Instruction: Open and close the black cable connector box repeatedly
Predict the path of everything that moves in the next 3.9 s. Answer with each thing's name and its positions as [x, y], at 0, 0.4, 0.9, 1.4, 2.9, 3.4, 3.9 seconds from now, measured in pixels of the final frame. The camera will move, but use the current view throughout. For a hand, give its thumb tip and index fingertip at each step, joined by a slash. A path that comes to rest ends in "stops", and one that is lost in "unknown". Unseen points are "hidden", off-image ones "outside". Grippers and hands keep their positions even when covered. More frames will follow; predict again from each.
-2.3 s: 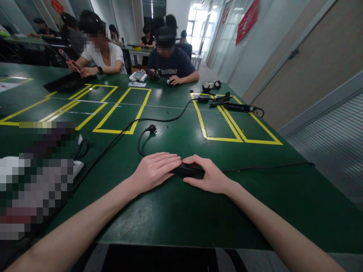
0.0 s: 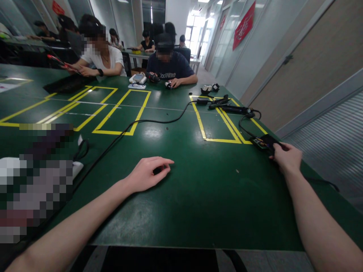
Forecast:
black power cable with inline circuit board: [261, 143] [261, 144] [262, 141] [253, 140] [177, 182] [175, 181] [176, 176]
black connector box lid: [265, 140] [267, 142] [266, 140] [259, 139] [181, 161] [175, 165] [175, 159]
black connector box base shell: [257, 145] [256, 145] [255, 144] [249, 143] [171, 206] [171, 197] [175, 188]
left hand: [168, 169]/[174, 165] [169, 170]/[175, 167] [169, 170]/[174, 168] [170, 171]/[174, 169] [176, 201]/[182, 168] [176, 190]/[169, 178] [167, 173]/[167, 170]

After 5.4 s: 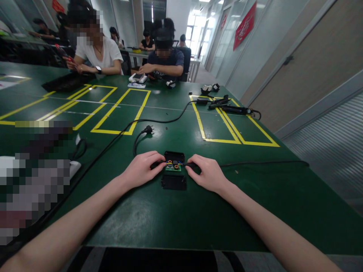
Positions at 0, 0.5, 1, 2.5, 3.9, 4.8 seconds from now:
black power cable with inline circuit board: [174, 166] [175, 174] [174, 179] [174, 172] stops
black connector box base shell: [174, 183] [174, 183] [174, 183] [175, 176] stops
left hand: [165, 164]/[165, 165] [159, 171]/[159, 173] [158, 176]/[157, 178] [164, 167]/[163, 169] [162, 162]/[168, 153] [164, 161]/[167, 158]
right hand: [187, 166]/[187, 167] [188, 172]/[189, 174] [185, 177]/[188, 178] [187, 165]/[183, 162] [185, 163]/[176, 155] [184, 167]/[180, 161]

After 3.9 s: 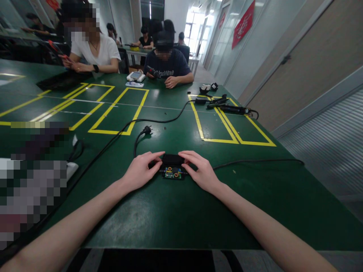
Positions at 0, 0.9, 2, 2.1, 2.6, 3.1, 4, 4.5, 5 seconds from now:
black power cable with inline circuit board: [173, 173] [173, 173] [173, 175] [173, 177] [173, 174] [173, 173] [176, 171] [187, 159] [257, 130]
black connector box lid: [173, 159] [174, 161] [173, 173] [174, 174] [173, 171] [174, 170] [176, 169] [188, 156] [258, 129]
black connector box base shell: [174, 177] [174, 177] [173, 180] [173, 180] [172, 178] [173, 176] [176, 174] [186, 163] [257, 131]
left hand: [160, 162]/[167, 153] [163, 162]/[166, 158] [168, 183]/[169, 168] [169, 187]/[171, 170] [163, 177]/[170, 167] [169, 175]/[171, 168] [172, 175]/[174, 167] [168, 168]/[176, 156] [167, 170]/[174, 164]
right hand: [183, 163]/[174, 156] [183, 167]/[178, 161] [181, 183]/[179, 172] [181, 190]/[179, 173] [179, 180]/[179, 172] [178, 177]/[177, 172] [177, 179]/[174, 169] [191, 163]/[196, 162] [260, 128]/[257, 128]

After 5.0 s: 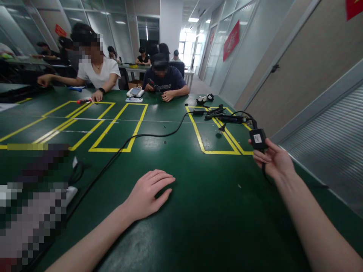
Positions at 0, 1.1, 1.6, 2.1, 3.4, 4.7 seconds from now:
black power cable with inline circuit board: [258, 141] [260, 146] [249, 152] [248, 154] [238, 156] [183, 195]
black connector box lid: [258, 139] [260, 144] [250, 150] [255, 151] [243, 154] [177, 180]
black connector box base shell: [258, 141] [257, 147] [248, 155] [246, 156] [229, 156] [181, 217]
left hand: [170, 189]/[176, 181] [172, 194]/[177, 189] [172, 194]/[178, 190] [173, 195]/[178, 192] [173, 196]/[177, 196] [178, 206]/[179, 184]
right hand: [260, 138]/[258, 139] [254, 143]/[264, 149] [244, 154]/[249, 150] [256, 153]/[258, 151] [229, 158]/[234, 155] [182, 204]/[177, 186]

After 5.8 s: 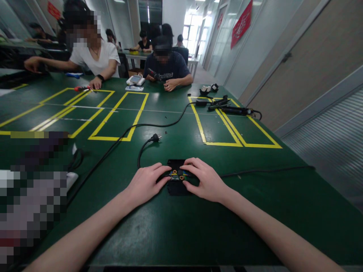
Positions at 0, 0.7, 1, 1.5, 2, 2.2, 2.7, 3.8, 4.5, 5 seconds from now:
black power cable with inline circuit board: [178, 176] [178, 170] [179, 170] [181, 174] [181, 187] [183, 188] [181, 187] [181, 183] stops
left hand: [168, 177]/[171, 170] [166, 169]/[166, 170] [166, 169]/[166, 170] [167, 171]/[168, 172] [169, 175]/[165, 185] [171, 184]/[165, 187] [174, 197]/[173, 181] [166, 178]/[169, 180] [165, 172]/[172, 165] [169, 175]/[173, 175]
right hand: [185, 181]/[180, 171] [193, 169]/[191, 171] [192, 170]/[192, 171] [194, 167]/[202, 178] [193, 173]/[203, 186] [192, 174]/[202, 187] [191, 176]/[201, 187] [192, 177]/[199, 183] [189, 174]/[181, 168] [190, 174]/[185, 176]

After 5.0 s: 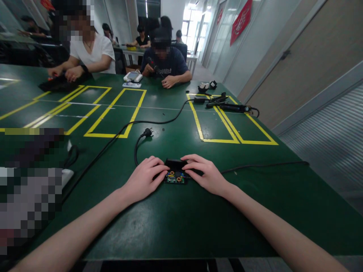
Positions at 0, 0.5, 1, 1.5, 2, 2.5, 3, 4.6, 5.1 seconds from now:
black power cable with inline circuit board: [176, 178] [176, 178] [176, 178] [176, 180] [177, 181] [178, 180] [181, 181] hidden [247, 137]
black connector box lid: [175, 165] [176, 166] [176, 174] [176, 176] [177, 178] [178, 178] [181, 179] hidden [248, 134]
black connector box base shell: [176, 182] [176, 182] [176, 182] [176, 184] [177, 185] [178, 183] [181, 184] hidden [246, 139]
left hand: [166, 171]/[170, 172] [166, 172]/[169, 173] [162, 178]/[160, 179] [169, 184]/[170, 178] [171, 183]/[174, 176] [174, 184]/[177, 172] [176, 185]/[180, 175] [171, 185]/[175, 182] [171, 185]/[175, 181]
right hand: [187, 170]/[181, 173] [187, 168]/[185, 171] [186, 183]/[192, 181] [182, 185]/[180, 178] [180, 187]/[178, 176] [180, 186]/[177, 177] [180, 189]/[178, 177] unknown

